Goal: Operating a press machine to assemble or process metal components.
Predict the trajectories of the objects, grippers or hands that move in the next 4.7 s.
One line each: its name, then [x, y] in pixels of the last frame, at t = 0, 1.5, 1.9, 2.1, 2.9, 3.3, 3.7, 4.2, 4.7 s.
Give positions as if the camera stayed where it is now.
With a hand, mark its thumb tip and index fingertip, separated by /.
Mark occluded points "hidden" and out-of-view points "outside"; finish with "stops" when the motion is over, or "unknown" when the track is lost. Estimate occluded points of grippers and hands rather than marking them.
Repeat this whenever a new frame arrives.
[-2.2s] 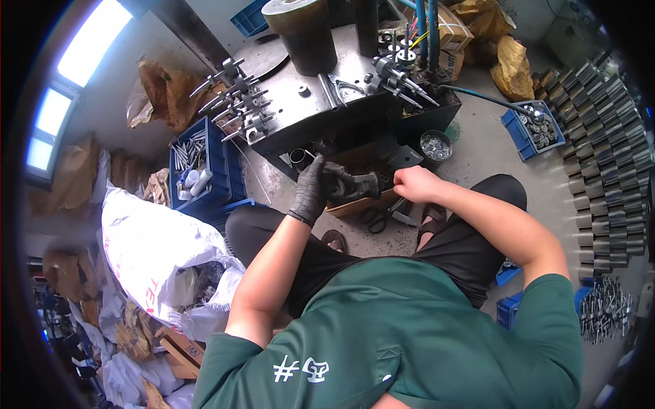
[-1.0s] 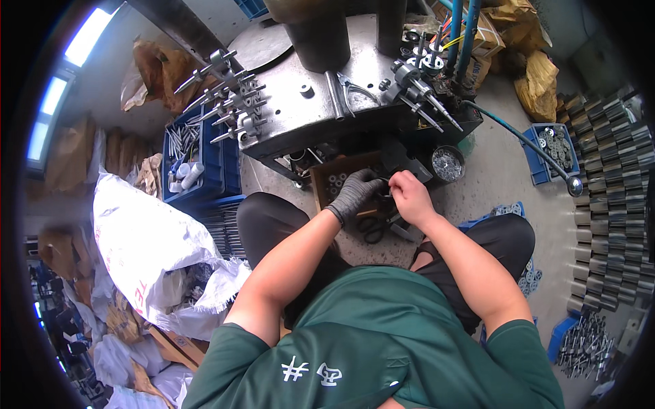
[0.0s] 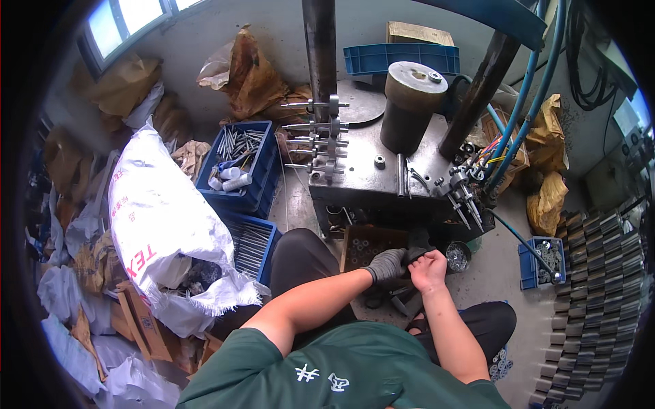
left hand: [407, 268]/[403, 257] [416, 290]/[420, 283] [417, 278]/[420, 272] [417, 267]/[420, 256] [400, 279]/[409, 264] [390, 268]/[394, 257] [387, 280]/[399, 273] [406, 284]/[405, 279] [404, 296]/[407, 269]
right hand: [423, 252]/[420, 251] [402, 229]/[386, 231] [395, 242]/[397, 234] [389, 251]/[391, 242] [375, 254]/[371, 252] [369, 251]/[374, 245] [363, 263]/[370, 254] [345, 242]/[353, 231] [380, 252]/[402, 230]

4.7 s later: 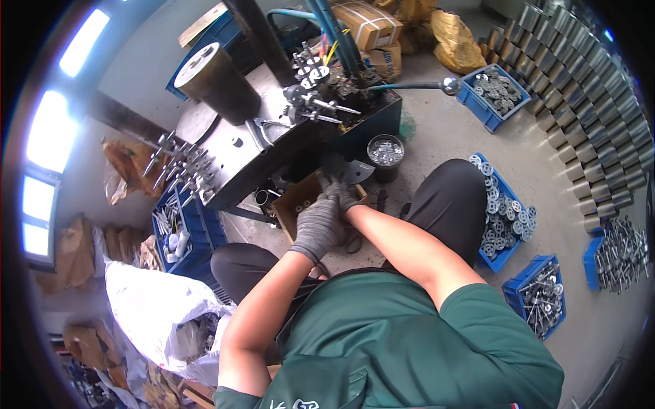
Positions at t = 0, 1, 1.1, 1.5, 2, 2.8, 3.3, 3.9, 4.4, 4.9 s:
left hand: [348, 227]/[331, 203] [350, 198]/[349, 200] [351, 199]/[348, 200] [362, 214]/[352, 207] [357, 218]/[353, 207] [325, 214]/[324, 205] [333, 211]/[328, 205] [338, 207]/[331, 190] [322, 197]/[319, 192] [324, 207]/[326, 194]
right hand: [312, 204]/[317, 171] [336, 156]/[337, 157] [340, 151]/[340, 156] [351, 149]/[342, 155] [333, 160]/[332, 165] [315, 180]/[315, 175] [321, 163]/[317, 173] [324, 159]/[313, 167] [326, 183]/[328, 187] [336, 220]/[326, 214]

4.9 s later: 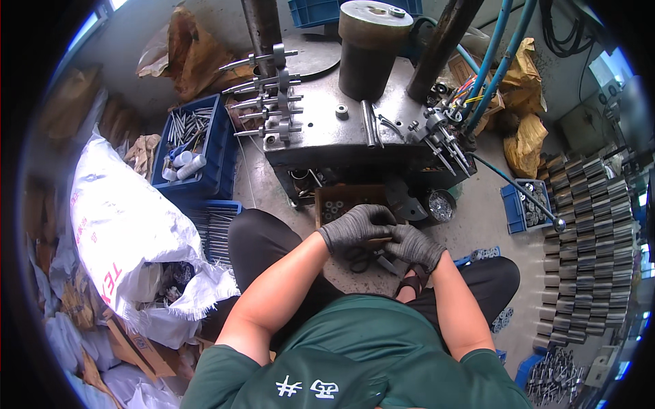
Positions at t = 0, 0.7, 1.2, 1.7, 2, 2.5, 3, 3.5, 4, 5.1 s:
steel shaft with round rotor: [274, 130] [274, 130] [276, 127] [286, 126] [320, 179] [366, 200] [370, 199] [384, 206] [380, 200] [411, 11]
left hand: [389, 232]/[394, 220] [337, 164]/[329, 150] [271, 126]/[267, 121] [300, 126]/[293, 116] [349, 166]/[347, 155] [379, 204]/[375, 197] [388, 207]/[386, 205] [394, 209]/[396, 211] [390, 204]/[392, 203] [415, 35]/[409, 14]
right hand: [385, 246]/[376, 235] [403, 249]/[396, 235] [426, 254]/[417, 243] [433, 225]/[422, 217] [425, 211]/[418, 205] [351, 115]/[350, 110] [350, 101]/[350, 93] [410, 7]/[414, 5] [396, 13]/[403, 11] [531, 203]/[535, 187]

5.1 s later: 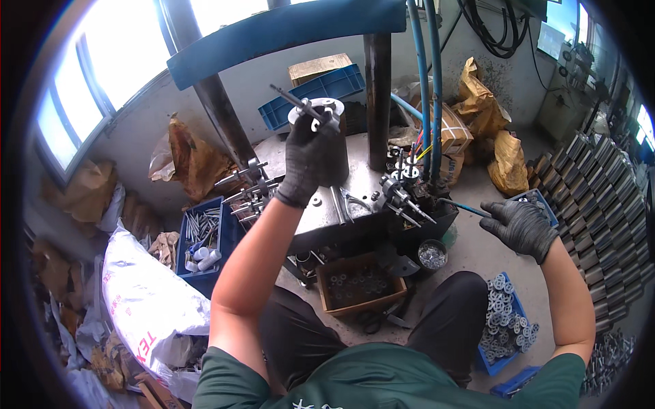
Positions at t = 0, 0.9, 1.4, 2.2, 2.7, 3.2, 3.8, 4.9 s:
steel shaft with round rotor: [317, 116] [318, 86] stops
blue press lever with ball knob: [473, 210] [466, 209] [467, 212] [470, 230] [472, 225] [472, 171] [470, 229] [471, 226]
left hand: [332, 130]/[326, 111] [330, 89]/[322, 78] [332, 89]/[321, 76] [335, 90]/[323, 76] [333, 89]/[322, 78] [330, 87]/[328, 82] [330, 88]/[326, 87] [330, 89]/[326, 89]
right hand: [486, 224]/[490, 207] [486, 232]/[484, 229] [494, 240]/[488, 234] [490, 272]/[487, 267] [493, 261]/[491, 259] [482, 112]/[485, 109] [489, 275]/[486, 270] [498, 263]/[489, 262]

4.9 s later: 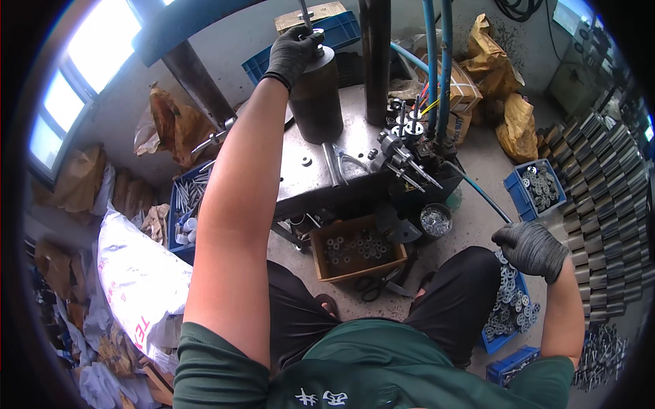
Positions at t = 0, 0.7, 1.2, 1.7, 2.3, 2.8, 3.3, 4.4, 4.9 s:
steel shaft with round rotor: [312, 34] [313, 34] [305, 31] [348, 229] [380, 268] [368, 246] [363, 252] [489, 377] [518, 408]
blue press lever with ball knob: [482, 195] [489, 137] [478, 127] [482, 153] [499, 182] stops
left hand: [322, 34]/[317, 35] [324, 35]/[318, 34] [316, 36]/[309, 29] [359, 238]/[355, 217] [363, 268]/[376, 250] [365, 245]/[364, 231] [355, 244]/[359, 231] [339, 241]/[342, 238] [342, 244]/[343, 238]
right hand: [511, 243]/[501, 239] [501, 79]/[506, 70] [491, 60]/[497, 58] [503, 109]/[510, 109] [390, 245]/[371, 261] [395, 239]/[387, 233] [371, 240]/[361, 252] [502, 374]/[498, 373] [529, 405]/[529, 406]

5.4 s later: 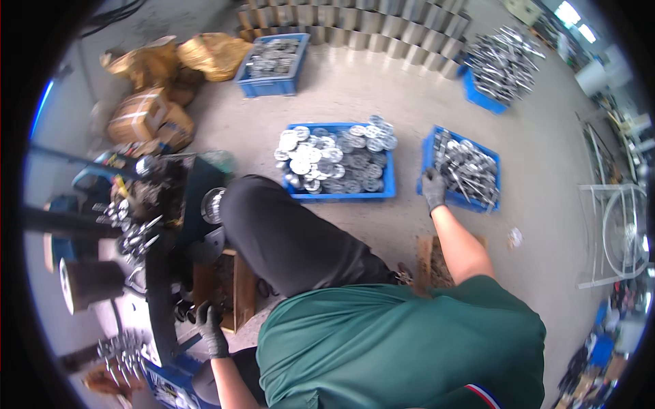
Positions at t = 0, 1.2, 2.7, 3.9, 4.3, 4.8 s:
steel shaft with round rotor: [105, 356] [109, 357] [177, 309] [196, 304] [201, 292] [198, 281]
left hand: [211, 307]/[208, 302] [106, 367]/[105, 359] [165, 313]/[165, 306] [180, 297]/[186, 291] [191, 296]/[194, 293] [193, 281]/[194, 277]
right hand: [424, 173]/[424, 170] [209, 274]/[205, 274] [184, 314]/[165, 302] [203, 322]/[191, 318] [150, 307]/[141, 302] [137, 313]/[135, 309]

